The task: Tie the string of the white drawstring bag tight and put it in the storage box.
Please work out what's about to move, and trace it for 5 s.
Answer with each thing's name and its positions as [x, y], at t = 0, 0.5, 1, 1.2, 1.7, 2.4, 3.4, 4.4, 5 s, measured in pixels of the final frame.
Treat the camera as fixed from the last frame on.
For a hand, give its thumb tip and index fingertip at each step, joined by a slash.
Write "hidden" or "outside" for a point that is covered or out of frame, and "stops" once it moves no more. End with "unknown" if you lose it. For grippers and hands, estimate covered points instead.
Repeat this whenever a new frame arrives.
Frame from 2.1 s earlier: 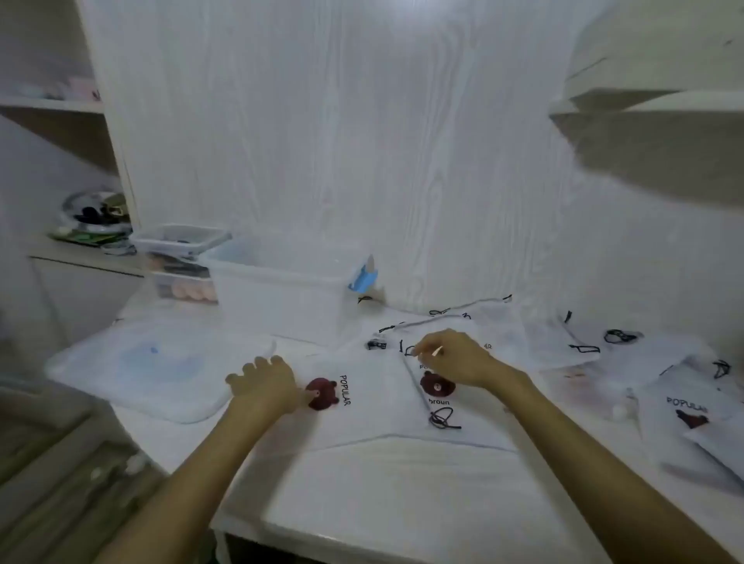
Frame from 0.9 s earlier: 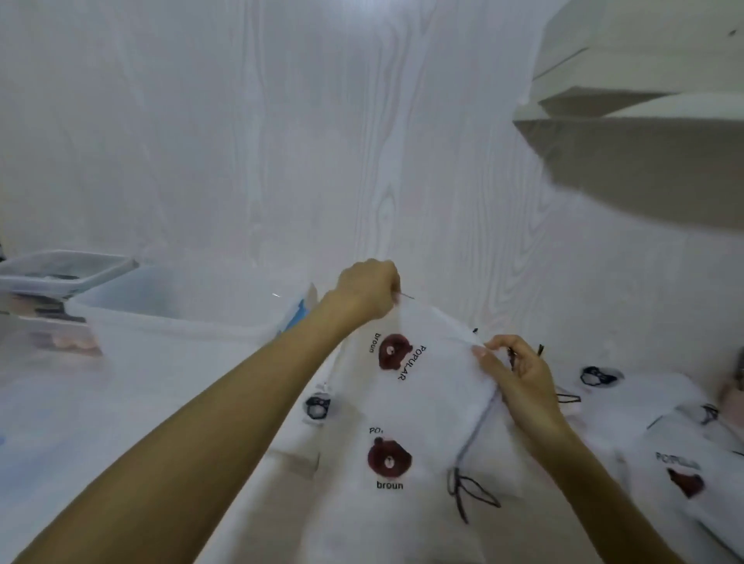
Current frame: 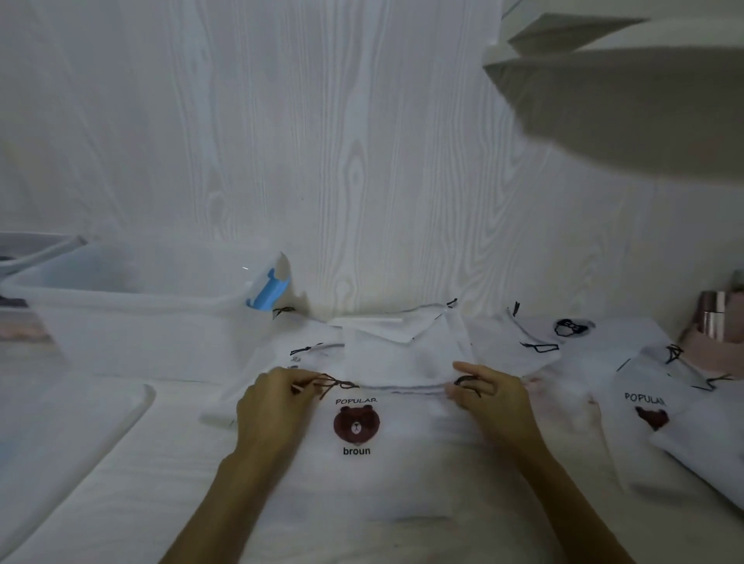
white drawstring bag with bear print: [398, 355] [381, 348] [388, 348] [392, 346] [376, 348] [371, 373] [375, 375] stops
left hand: [315, 376]/[324, 371] [263, 360]/[265, 353] [289, 382]/[297, 346] [388, 372]/[392, 395] [351, 346]/[358, 351] [404, 389]/[400, 422] [420, 406]/[422, 433] [388, 385]/[391, 373] [391, 397]/[393, 381]
right hand: [446, 388]/[449, 368] [514, 369]/[508, 364] [508, 373]/[493, 353] [413, 383]/[428, 371] [395, 369]/[399, 349] [407, 363]/[427, 401] [403, 374]/[406, 393] [447, 423]/[436, 414] [385, 391]/[382, 383]

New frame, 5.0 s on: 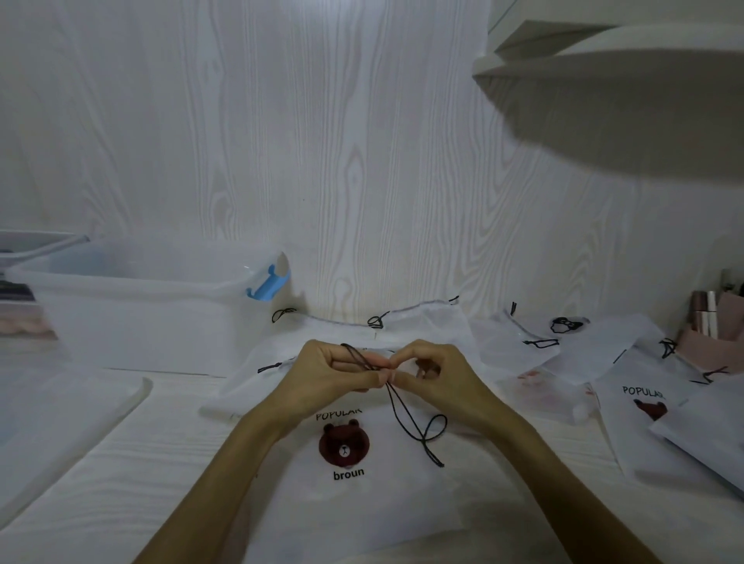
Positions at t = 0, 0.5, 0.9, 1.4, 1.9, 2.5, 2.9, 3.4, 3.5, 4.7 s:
white drawstring bag with bear print: [374, 355] [358, 357] [366, 359] [378, 380] [368, 376] [349, 371] [366, 365] [354, 373] [358, 377] [372, 387]
left hand: [389, 377]/[391, 362] [344, 362]/[342, 342] [356, 367]/[359, 353] [361, 370]/[362, 359] [351, 350]/[356, 348] [289, 328]/[309, 335] [361, 348]/[342, 315] [322, 321]/[340, 333] [325, 328]/[342, 340] [353, 341]/[373, 340]
right hand: [383, 374]/[380, 366] [366, 375]/[361, 374] [362, 375]/[347, 368] [434, 357]/[427, 326] [376, 357]/[373, 346] [356, 374]/[358, 346] [375, 345]/[374, 342] [365, 365]/[365, 366] [366, 367]/[368, 368] [381, 361]/[371, 381]

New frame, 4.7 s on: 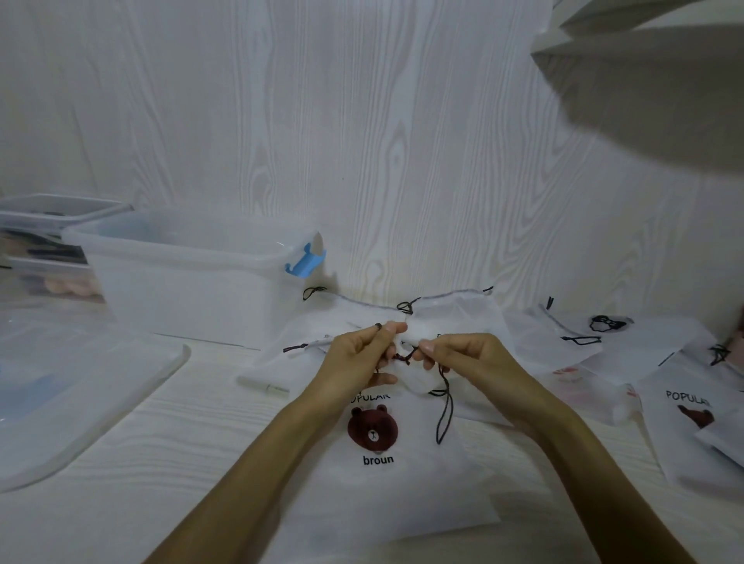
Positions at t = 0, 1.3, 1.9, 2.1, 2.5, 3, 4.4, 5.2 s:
white drawstring bag with bear print: [409, 370] [427, 387] [430, 379] [436, 375] [426, 386] [426, 372] [432, 394] [426, 391]
left hand: [393, 322]/[412, 323] [434, 359]/[425, 375] [415, 337]/[417, 381] [413, 341]/[424, 360] [416, 338]/[426, 353] [413, 344]/[422, 346] [414, 370]/[420, 356] [403, 340]/[405, 331]
right hand: [422, 344]/[411, 363] [401, 335]/[408, 348] [440, 316]/[434, 318] [437, 328]/[436, 322] [407, 375]/[410, 372] [413, 362]/[436, 345] [413, 366]/[412, 367] [415, 342]/[405, 357]

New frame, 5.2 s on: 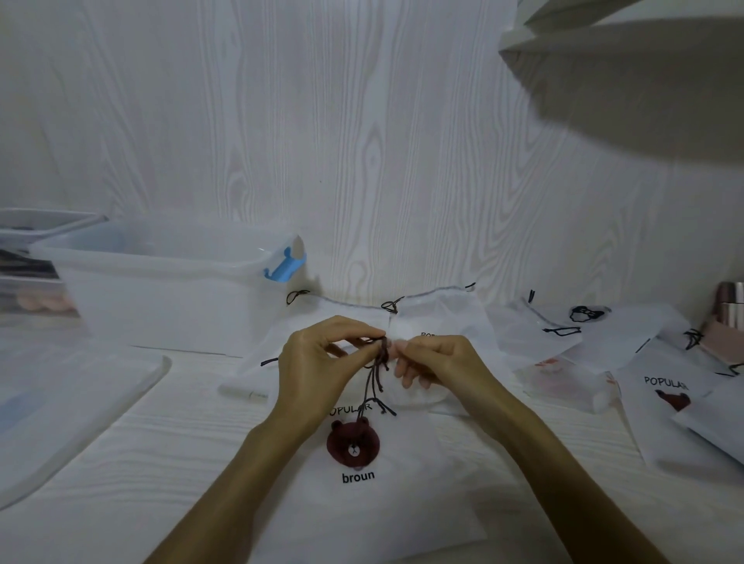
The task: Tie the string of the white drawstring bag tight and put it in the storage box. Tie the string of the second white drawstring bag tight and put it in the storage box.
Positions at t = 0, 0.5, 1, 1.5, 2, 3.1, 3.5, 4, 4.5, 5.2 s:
white drawstring bag with bear print: [407, 390] [404, 385] [405, 365] [406, 370] [398, 364] [249, 223] [194, 223] hidden hidden hidden
left hand: [382, 340]/[384, 331] [389, 342]/[389, 331] [367, 338]/[364, 326] [367, 348]/[365, 340] [380, 321]/[368, 358] [119, 183]/[103, 183] [125, 200]/[105, 166] [162, 215]/[172, 208] [295, 358]/[290, 332] [299, 457]/[243, 453]
right hand: [394, 342]/[385, 357] [394, 353]/[380, 349] [423, 326]/[421, 332] [424, 334]/[430, 356] [427, 315]/[399, 318] [338, 243]/[340, 226] [247, 224]/[249, 204] [285, 240]/[272, 234] [369, 352]/[365, 337] [329, 373]/[291, 344]

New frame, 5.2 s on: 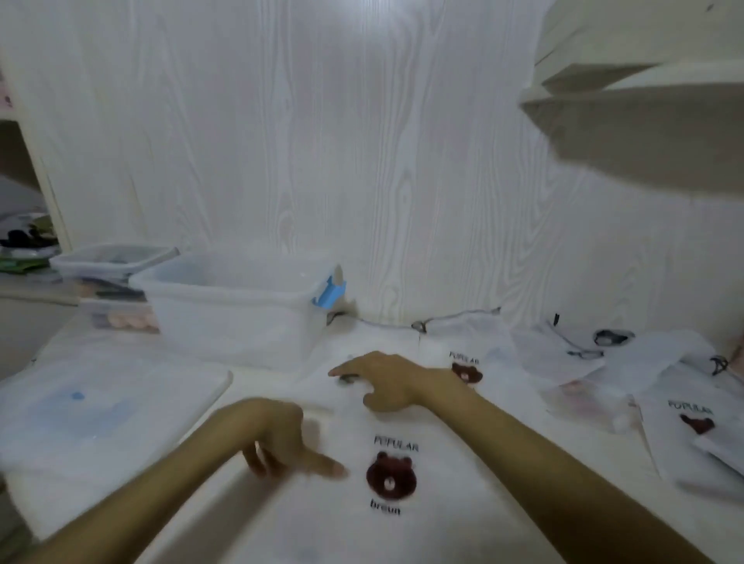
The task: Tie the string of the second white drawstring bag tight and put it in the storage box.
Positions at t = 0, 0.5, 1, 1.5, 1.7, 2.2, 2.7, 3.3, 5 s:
white drawstring bag with bear print: [392, 477] [462, 378] [416, 365] [410, 377] [400, 383] [405, 376] [402, 374] [401, 390] hidden
left hand: [345, 469]/[299, 463] [359, 302]/[344, 321] [405, 365]/[407, 371] [347, 342]/[358, 377] [311, 342]/[331, 369] [360, 342]/[360, 335] [371, 328]/[389, 359] [388, 346]/[391, 359] unknown
right hand: [367, 395]/[333, 368] [464, 304]/[466, 311] [471, 369]/[458, 362] [502, 369]/[492, 372] [551, 371]/[541, 375] [503, 355]/[507, 330] [429, 347]/[424, 346] [414, 391]/[417, 393] [363, 348]/[381, 355]

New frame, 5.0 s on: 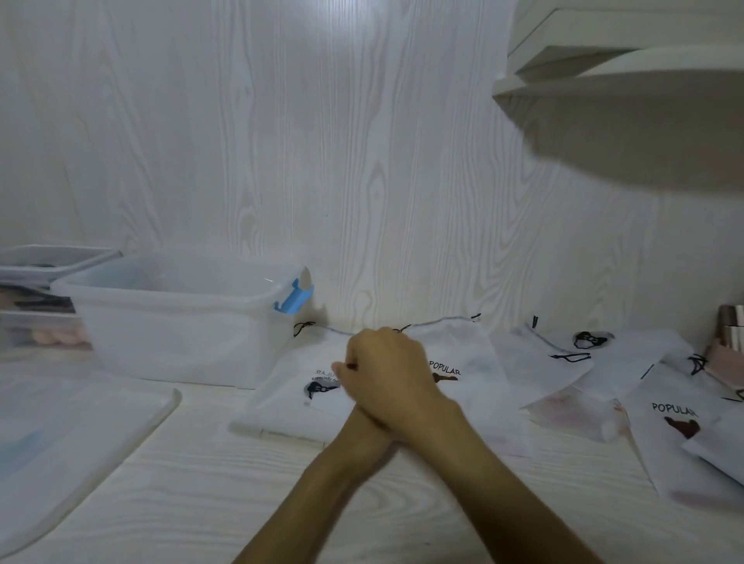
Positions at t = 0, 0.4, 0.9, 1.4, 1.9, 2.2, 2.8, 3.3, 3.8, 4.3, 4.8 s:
white drawstring bag with bear print: hidden [421, 418] [419, 427] [405, 424] [400, 432] [404, 445] [404, 436] [400, 339] [394, 353] [387, 329] [390, 335]
right hand: [331, 350]/[352, 358] [411, 336]/[406, 351] [431, 344]/[423, 360] [436, 340]/[425, 400] [405, 395]/[398, 392] [405, 399]/[407, 413] [408, 368]/[396, 368] [419, 263]/[425, 274] [459, 271]/[459, 270] [412, 257]/[402, 261] [419, 277]/[418, 280]

